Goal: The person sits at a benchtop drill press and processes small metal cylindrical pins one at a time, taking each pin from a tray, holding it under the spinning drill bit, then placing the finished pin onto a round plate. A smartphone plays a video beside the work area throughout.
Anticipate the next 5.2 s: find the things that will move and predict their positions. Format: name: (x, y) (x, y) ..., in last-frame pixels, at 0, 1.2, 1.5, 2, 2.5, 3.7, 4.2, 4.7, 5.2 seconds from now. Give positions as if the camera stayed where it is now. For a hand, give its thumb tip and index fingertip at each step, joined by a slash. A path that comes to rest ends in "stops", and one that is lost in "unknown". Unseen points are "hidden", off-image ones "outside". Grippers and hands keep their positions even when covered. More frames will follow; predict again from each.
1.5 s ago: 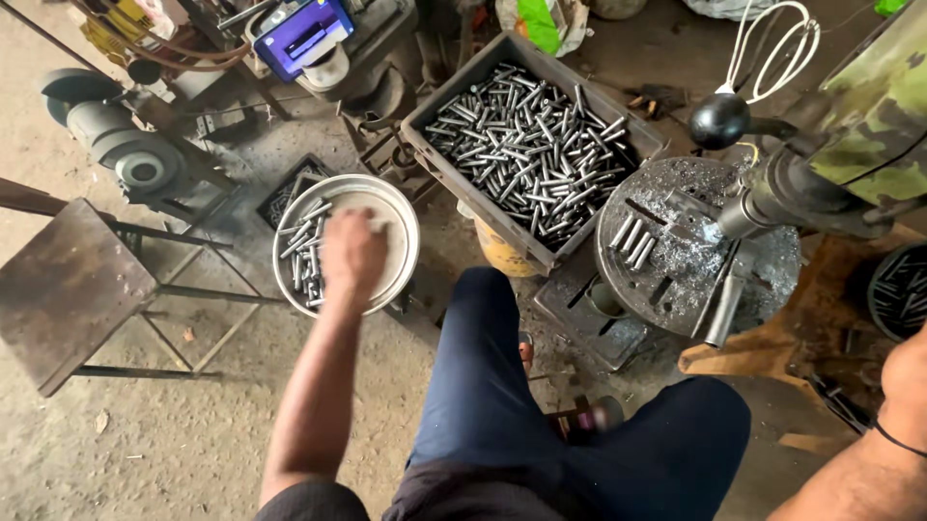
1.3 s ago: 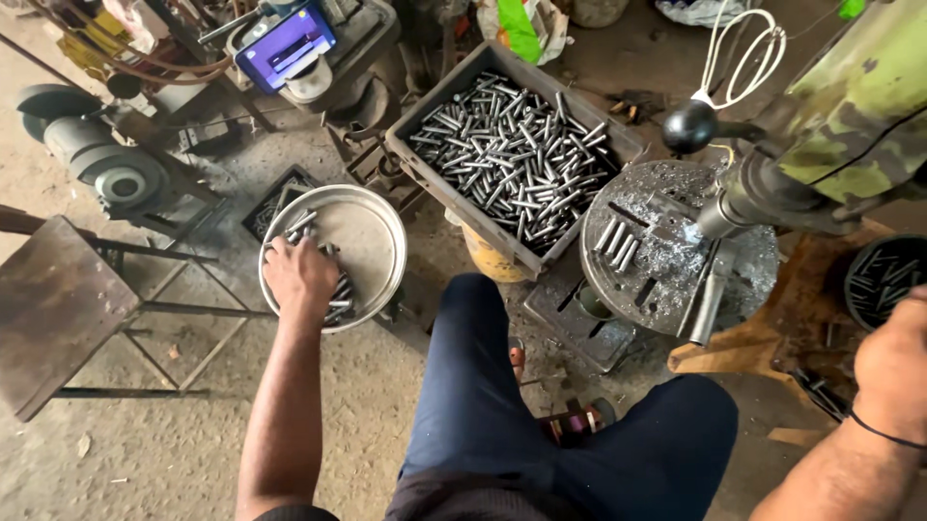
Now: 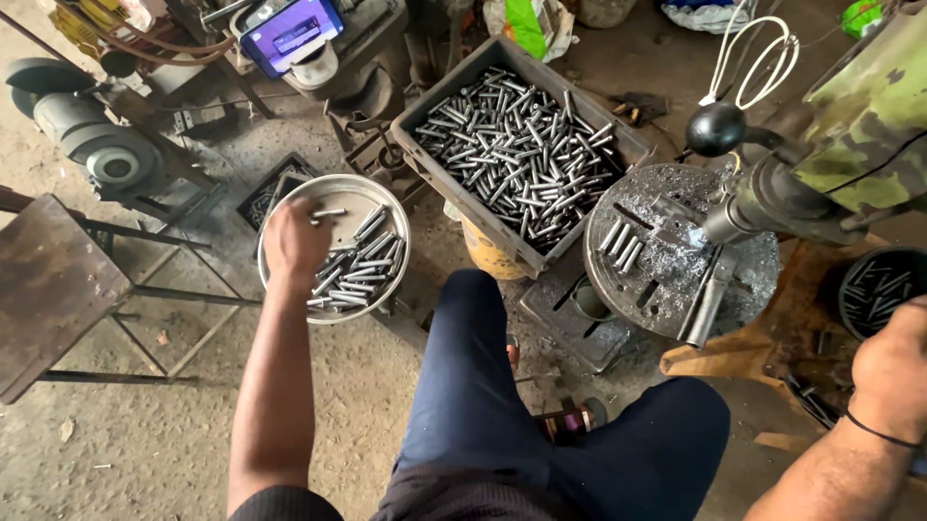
thin steel punch rod: (695, 295) (695, 295) (695, 295) (695, 295) (695, 295) (695, 295) (695, 295) (695, 295) (718, 301)
small steel pin: (327, 214) (580, 233) hidden hidden hidden hidden hidden hidden hidden
left hand: (329, 222)/(324, 210) (588, 238)/(577, 235) (629, 249)/(611, 251) (617, 265)/(614, 251) (611, 280)/(612, 250) (615, 293)/(621, 263) (621, 298)/(627, 265) (620, 300)/(625, 269) (642, 357)/(668, 326)
right hand: (919, 321)/(903, 319) (926, 311)/outside (924, 317)/outside outside outside outside outside outside outside

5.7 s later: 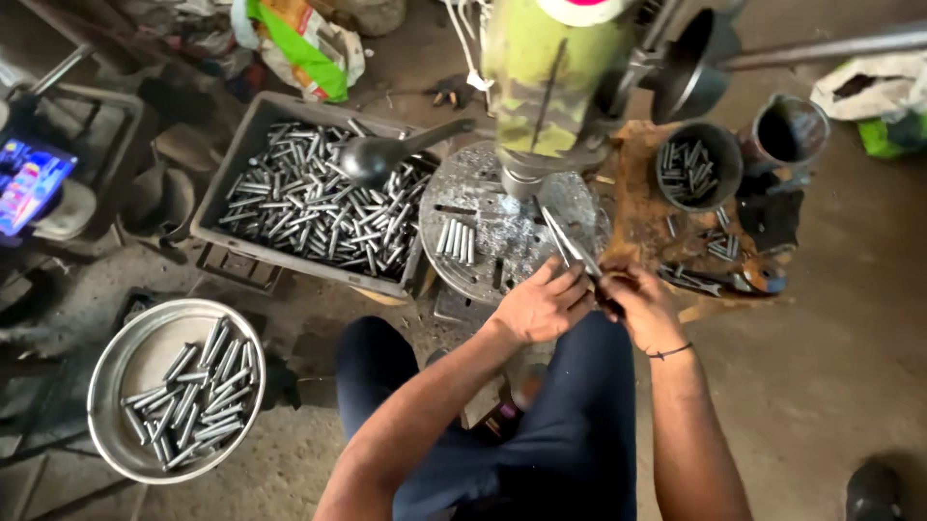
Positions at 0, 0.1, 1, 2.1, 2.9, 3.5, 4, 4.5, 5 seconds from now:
flat-ended steel bar tool: (579, 258) (609, 258) (647, 242) (639, 234) (553, 247) stops
thin steel punch rod: (556, 240) (562, 239) (557, 206) hidden (535, 242) stops
small steel pin: hidden hidden hidden hidden (405, 226) (438, 206) (468, 187) hidden hidden
left hand: (576, 310)/(589, 294) (589, 318)/(609, 300) (627, 230)/(623, 219) (618, 271)/(627, 254) (414, 219)/(409, 219) (444, 201)/(451, 191) (460, 217)/(474, 167) (418, 183)/(422, 171) (422, 192)/(432, 185)
right hand: (608, 278)/(601, 269) (631, 289)/(619, 273) (642, 275)/(647, 268) (645, 266)/(644, 249) (600, 272)/(593, 263) (602, 276)/(599, 270) (604, 260)/(599, 257) (654, 289)/(653, 281) (668, 301)/(675, 289)

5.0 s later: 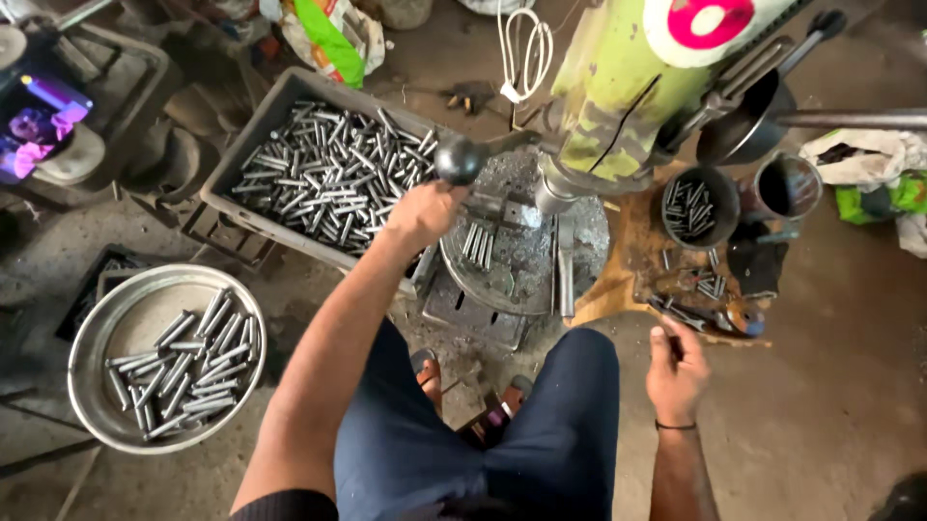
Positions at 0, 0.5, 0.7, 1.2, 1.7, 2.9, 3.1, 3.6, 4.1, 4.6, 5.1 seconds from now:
drill press feed handle with spokes: (749, 120) (749, 120) (749, 120) (751, 119) (742, 126) stops
left hand: (447, 203)/(456, 197) (478, 193)/(484, 187) (489, 205)/(513, 175) (527, 264)/(495, 202) (525, 255)/(500, 200) (519, 247)/(500, 196) stops
right hand: (662, 335)/(669, 325) (662, 296)/(670, 285) (761, 219)/(798, 181) (708, 248)/(747, 202) (728, 236)/(742, 205) (716, 222)/(737, 191) (716, 223)/(732, 194) (718, 226)/(734, 194) stops

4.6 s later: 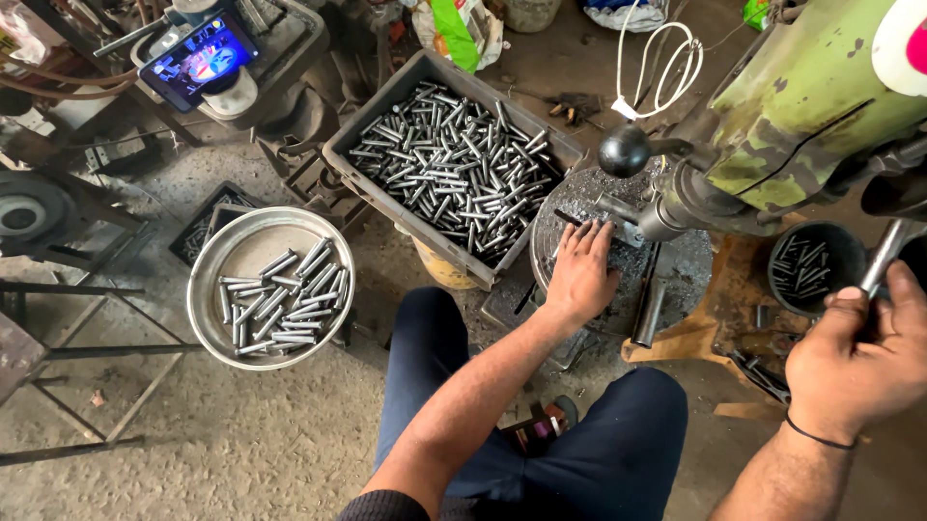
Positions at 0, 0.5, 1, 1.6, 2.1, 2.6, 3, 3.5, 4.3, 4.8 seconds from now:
drill press feed handle with spokes: (901, 197) (897, 197) (898, 197) (895, 196) (894, 199) (894, 200) (892, 200) (890, 201) (891, 202) (884, 207)

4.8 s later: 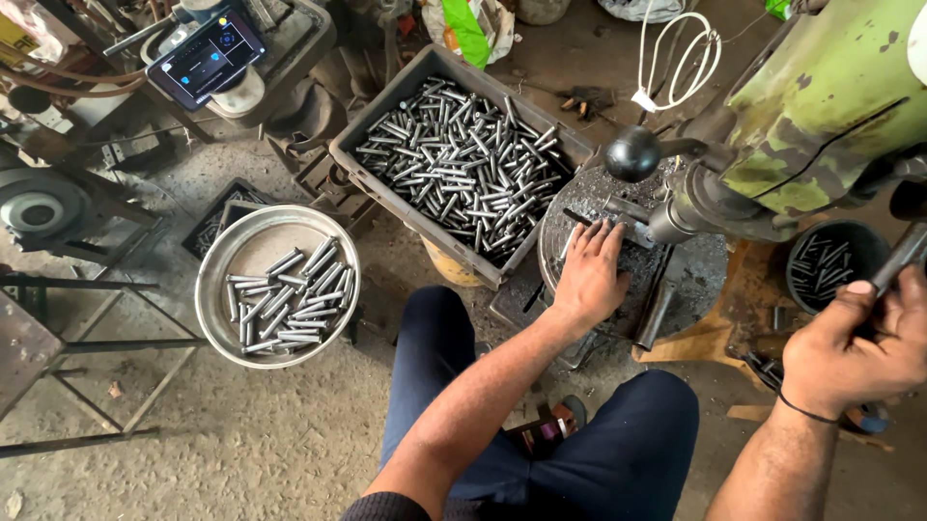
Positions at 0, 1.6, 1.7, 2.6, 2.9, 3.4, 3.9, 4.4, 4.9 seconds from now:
drill press feed handle with spokes: (913, 205) hidden hidden outside outside outside outside stops
flat-ended steel bar tool: (658, 313) (658, 313) (658, 313) (658, 313) (658, 313) (658, 313) (671, 287) (771, 344) (878, 367)
thin steel punch rod: (647, 297) (647, 297) (647, 297) (647, 297) (647, 297) (647, 297) (647, 297) (703, 274) (709, 246)
left hand: (623, 276)/(617, 221) (615, 272)/(608, 217) (613, 272)/(609, 220) (612, 270)/(604, 214) (614, 267)/(605, 212) (616, 263)/(609, 208) (624, 334)/(651, 314) (697, 366)/(730, 365) (758, 320)/(783, 310)

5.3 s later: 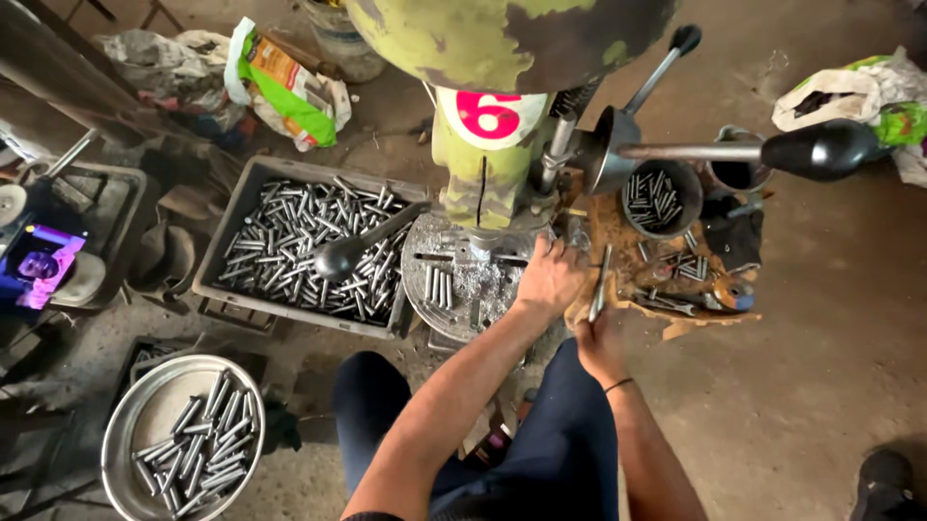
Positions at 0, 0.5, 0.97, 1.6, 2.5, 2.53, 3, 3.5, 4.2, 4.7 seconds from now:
flat-ended steel bar tool: (600, 285) (622, 284) (591, 289) (520, 301) stops
thin steel punch rod: (514, 259) hidden hidden (503, 299) stops
small steel pin: (429, 282) (429, 282) (429, 282) (429, 282) (449, 240) (450, 239) (442, 240) (442, 240) hidden hidden
left hand: (573, 274)/(572, 262) (559, 264)/(559, 258) (556, 321)/(565, 309) (397, 283)/(384, 282) (457, 287)/(436, 223) (461, 290)/(436, 227) (462, 299)/(442, 245) (465, 298)/(448, 255) (478, 296)/(464, 247) (489, 298)/(478, 255)
right hand: (607, 311)/(606, 311) (589, 302)/(583, 301) (597, 322)/(596, 308) (552, 326)/(554, 310) (572, 323)/(576, 313) (573, 318)/(577, 308) (743, 187)/(744, 182) (596, 296)/(615, 324) stops

